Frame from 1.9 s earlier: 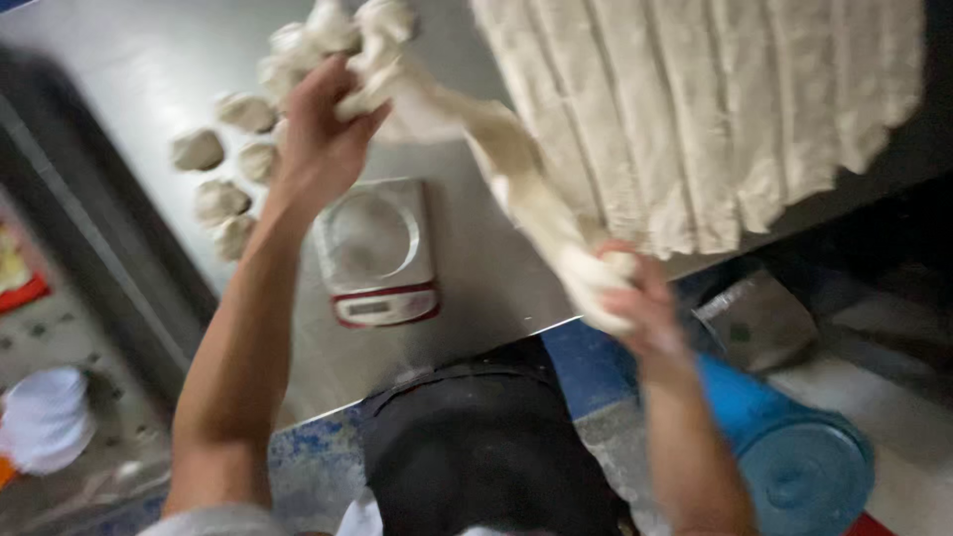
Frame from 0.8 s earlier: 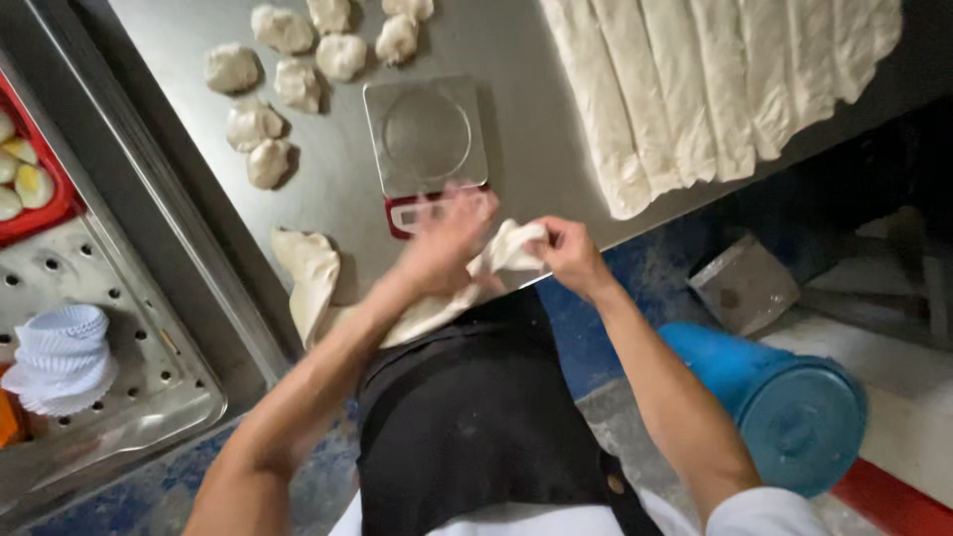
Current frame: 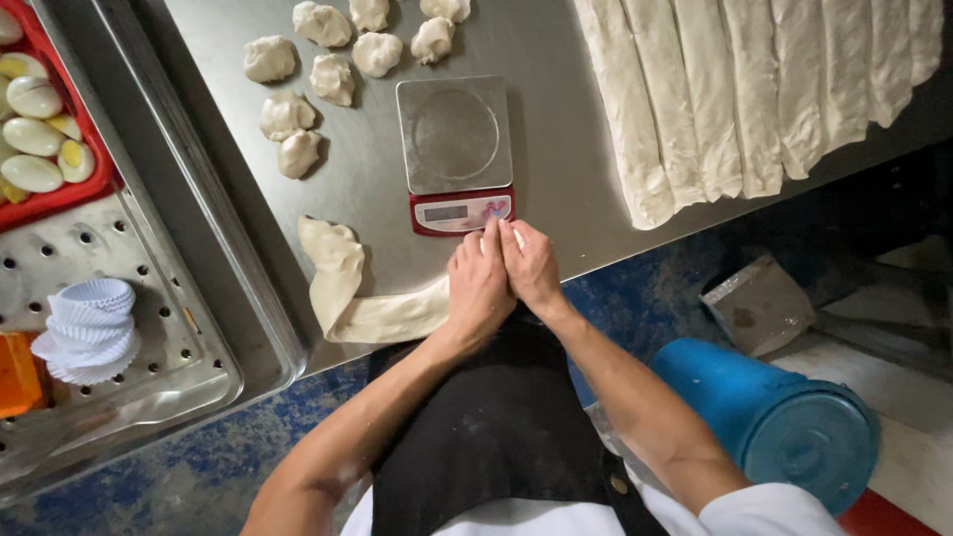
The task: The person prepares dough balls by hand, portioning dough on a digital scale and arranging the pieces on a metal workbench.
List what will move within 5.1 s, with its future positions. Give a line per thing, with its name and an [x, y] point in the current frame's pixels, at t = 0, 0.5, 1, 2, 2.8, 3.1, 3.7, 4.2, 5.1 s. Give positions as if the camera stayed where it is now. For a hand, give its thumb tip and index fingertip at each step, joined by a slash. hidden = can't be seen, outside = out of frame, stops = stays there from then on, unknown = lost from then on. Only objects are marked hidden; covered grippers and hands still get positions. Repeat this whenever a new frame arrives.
long dough strip: [365, 316] [345, 313] [342, 315] [342, 313] [344, 304] [336, 310] [342, 311] [346, 321] [355, 311]
small dough ball: hidden [489, 407] [464, 138] [464, 138] [464, 138] [464, 138] [457, 135] outside outside
left hand: [505, 273]/[491, 217] [507, 251]/[489, 253] [476, 269]/[479, 259] [445, 255]/[421, 214] [439, 249]/[450, 251] [464, 264]/[466, 265] [524, 291]/[528, 248] [588, 400]/[598, 343] [488, 285]/[498, 269]
right hand: [504, 227]/[501, 233] [496, 275]/[488, 260] [483, 266]/[490, 259] [453, 238]/[447, 206] [452, 224]/[451, 197] [469, 254]/[469, 250] [445, 163]/[450, 130] outside [508, 271]/[509, 235]

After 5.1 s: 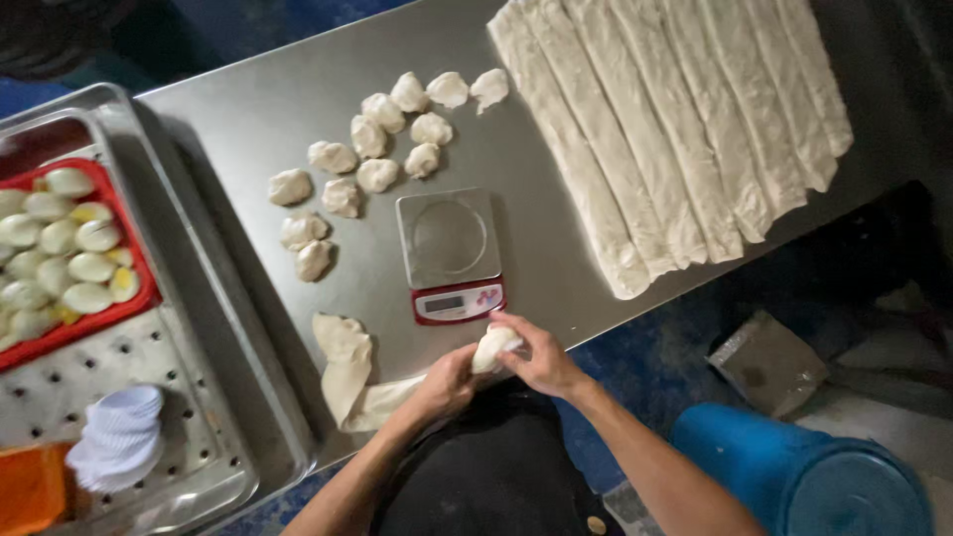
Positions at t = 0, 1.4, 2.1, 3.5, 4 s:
long dough strip: [357, 405] [353, 399] [340, 406] [330, 401] [339, 400]
small dough ball: hidden outside [431, 249] [431, 249] [439, 251]
left hand: [484, 373]/[493, 356] [482, 339]/[478, 334] [466, 388]/[455, 350] [472, 367]/[463, 363] [489, 389]/[486, 346]
right hand: [498, 357]/[497, 324] [451, 474]/[447, 449] [466, 364]/[470, 359] [474, 354]/[474, 350] [423, 275]/[430, 218]

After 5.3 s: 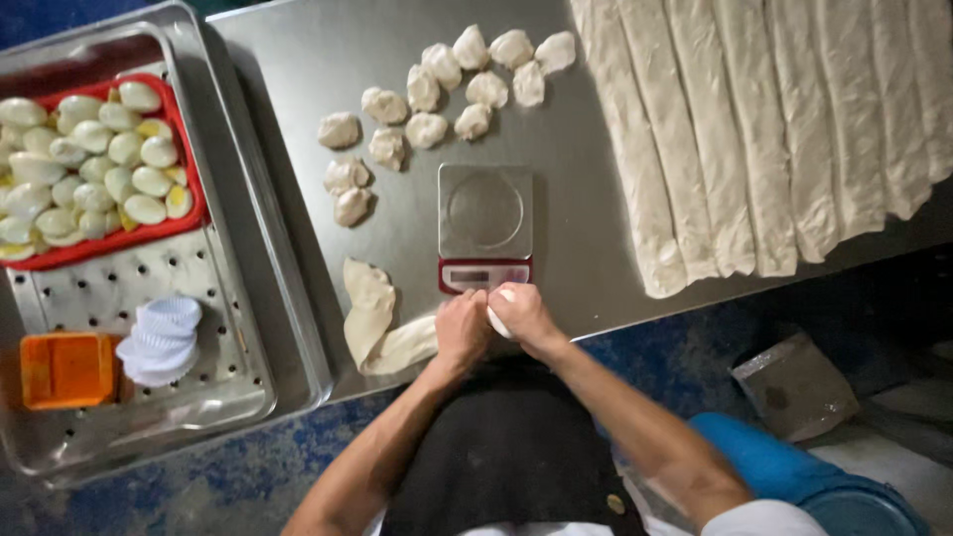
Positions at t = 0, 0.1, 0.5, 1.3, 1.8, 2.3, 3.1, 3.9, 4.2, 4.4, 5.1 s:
small dough ball: hidden [489, 352] [479, 230] [479, 230] [479, 230] [479, 230] [583, 104] [540, 121] stops
small dough ball: hidden hidden hidden hidden hidden hidden hidden hidden [449, 437] [465, 238] [465, 238]
left hand: [488, 308]/[483, 304] [485, 304]/[479, 304] [449, 320]/[451, 302] [482, 326]/[475, 319] [465, 331]/[449, 300] [475, 332]/[473, 326] [451, 336]/[451, 322] [467, 317]/[458, 306] [472, 321]/[472, 314] [460, 329]/[448, 312] [475, 337]/[472, 334]
right hand: [484, 292]/[485, 299] [473, 347]/[467, 352] [458, 303]/[450, 274] [493, 269]/[495, 256] [467, 325]/[463, 309] [493, 310]/[490, 313] [597, 103]/[591, 86] [456, 296]/[459, 308] [467, 371]/[455, 347] [483, 306]/[484, 265] [485, 328]/[485, 324]

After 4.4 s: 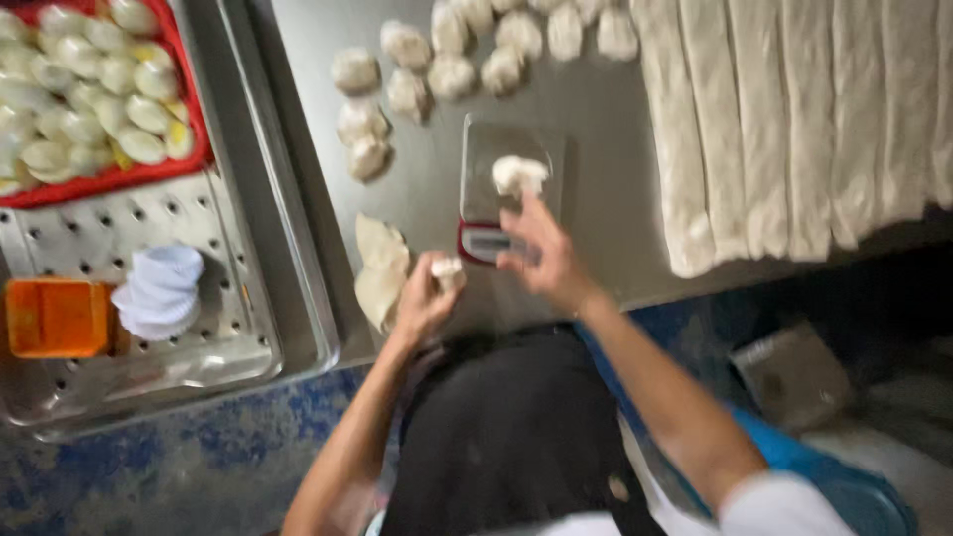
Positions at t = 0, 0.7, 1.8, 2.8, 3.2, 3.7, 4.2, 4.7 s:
long dough strip: [381, 283] [368, 278] [365, 273] [364, 274] [402, 283] [383, 292] [444, 256] [417, 279]
small dough ball: [518, 174] [518, 174] [518, 174] [518, 174] [493, 153] [662, 34] [599, 66] [599, 66]
left hand: [463, 275]/[451, 257] [479, 284]/[476, 280] [474, 286]/[476, 267] [491, 300]/[495, 266] [404, 237]/[336, 209] [352, 226]/[376, 232] [461, 236]/[462, 229] [484, 245]/[469, 212]
right hand: [495, 250]/[500, 205] [491, 275]/[490, 272] [506, 213]/[502, 211] [519, 166]/[508, 151] [477, 184]/[490, 151] [613, 52]/[640, 20] [472, 205]/[465, 193] [470, 212]/[471, 219]

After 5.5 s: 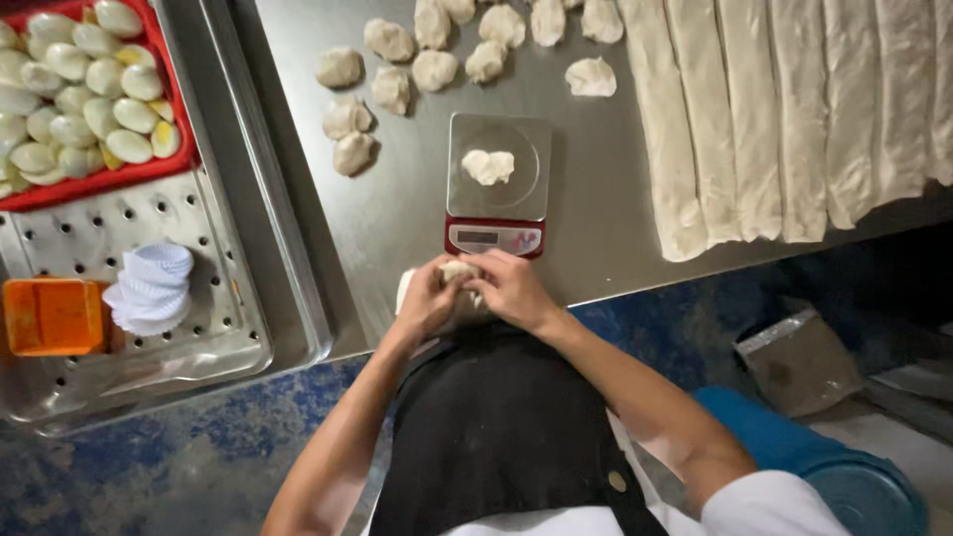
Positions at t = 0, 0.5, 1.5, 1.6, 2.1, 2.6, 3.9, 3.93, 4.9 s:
long dough strip: [414, 286] [420, 289] [419, 286] [420, 296] [461, 297] [454, 290] [477, 285] stops
small dough ball: [487, 167] [487, 167] [529, 74] [543, 78] stops
left hand: [469, 270]/[469, 259] [497, 288]/[493, 278] [406, 229]/[398, 218] [414, 229]/[413, 215] [456, 257]/[446, 241] [449, 264]/[445, 251] [482, 282]/[471, 240] [483, 282]/[472, 247] [473, 275]/[464, 264]
right hand: [473, 283]/[468, 256] [502, 275]/[500, 275] [502, 73]/[534, 18] [472, 136]/[471, 121] [447, 228]/[450, 233] [477, 232]/[484, 197] [479, 268]/[476, 257] [479, 268]/[478, 259] [476, 255]/[472, 247]

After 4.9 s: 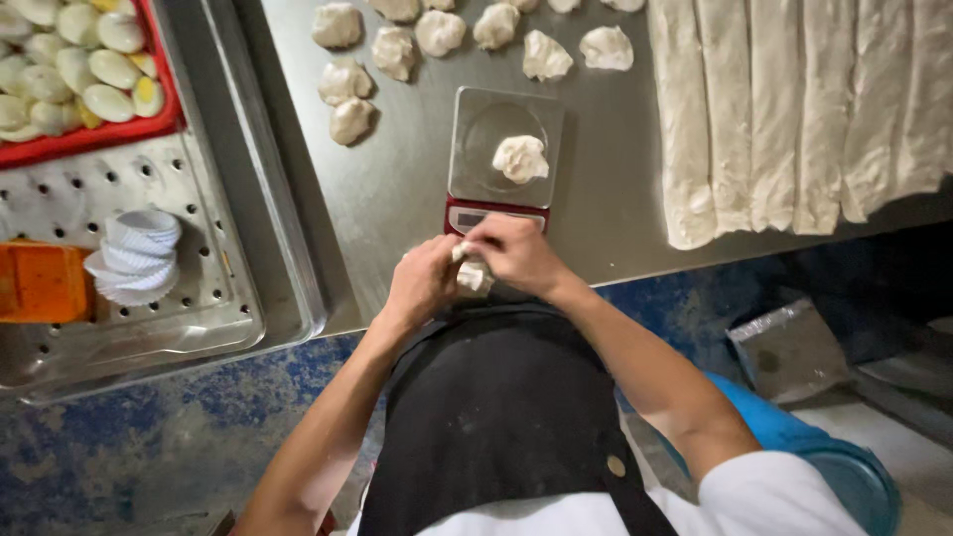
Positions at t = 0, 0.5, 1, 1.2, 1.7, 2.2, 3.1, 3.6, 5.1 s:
long dough strip: [468, 271] [424, 274] [395, 258] [389, 258] [420, 250] [404, 236] [420, 248] [423, 251] [435, 270]
small dough ball: [520, 158] [520, 158] [517, 131] [669, 134] [613, 126] stops
small dough ball: hidden hidden hidden hidden hidden [443, 401] [512, 156] [514, 159] [513, 149]
left hand: [465, 265]/[456, 253] [406, 243]/[374, 204] [449, 302]/[439, 256] [441, 291]/[440, 269] [471, 274]/[465, 243] [470, 251]/[466, 253] [487, 271]/[483, 261] [492, 282]/[476, 230] [465, 192]/[474, 195]
right hand: [469, 244]/[465, 237] [499, 151]/[538, 75] [503, 109]/[511, 118] [612, 129]/[637, 107] [461, 232]/[467, 226] [443, 399]/[446, 378] [495, 262]/[496, 260] [513, 180]/[528, 139] [539, 177]/[536, 174]

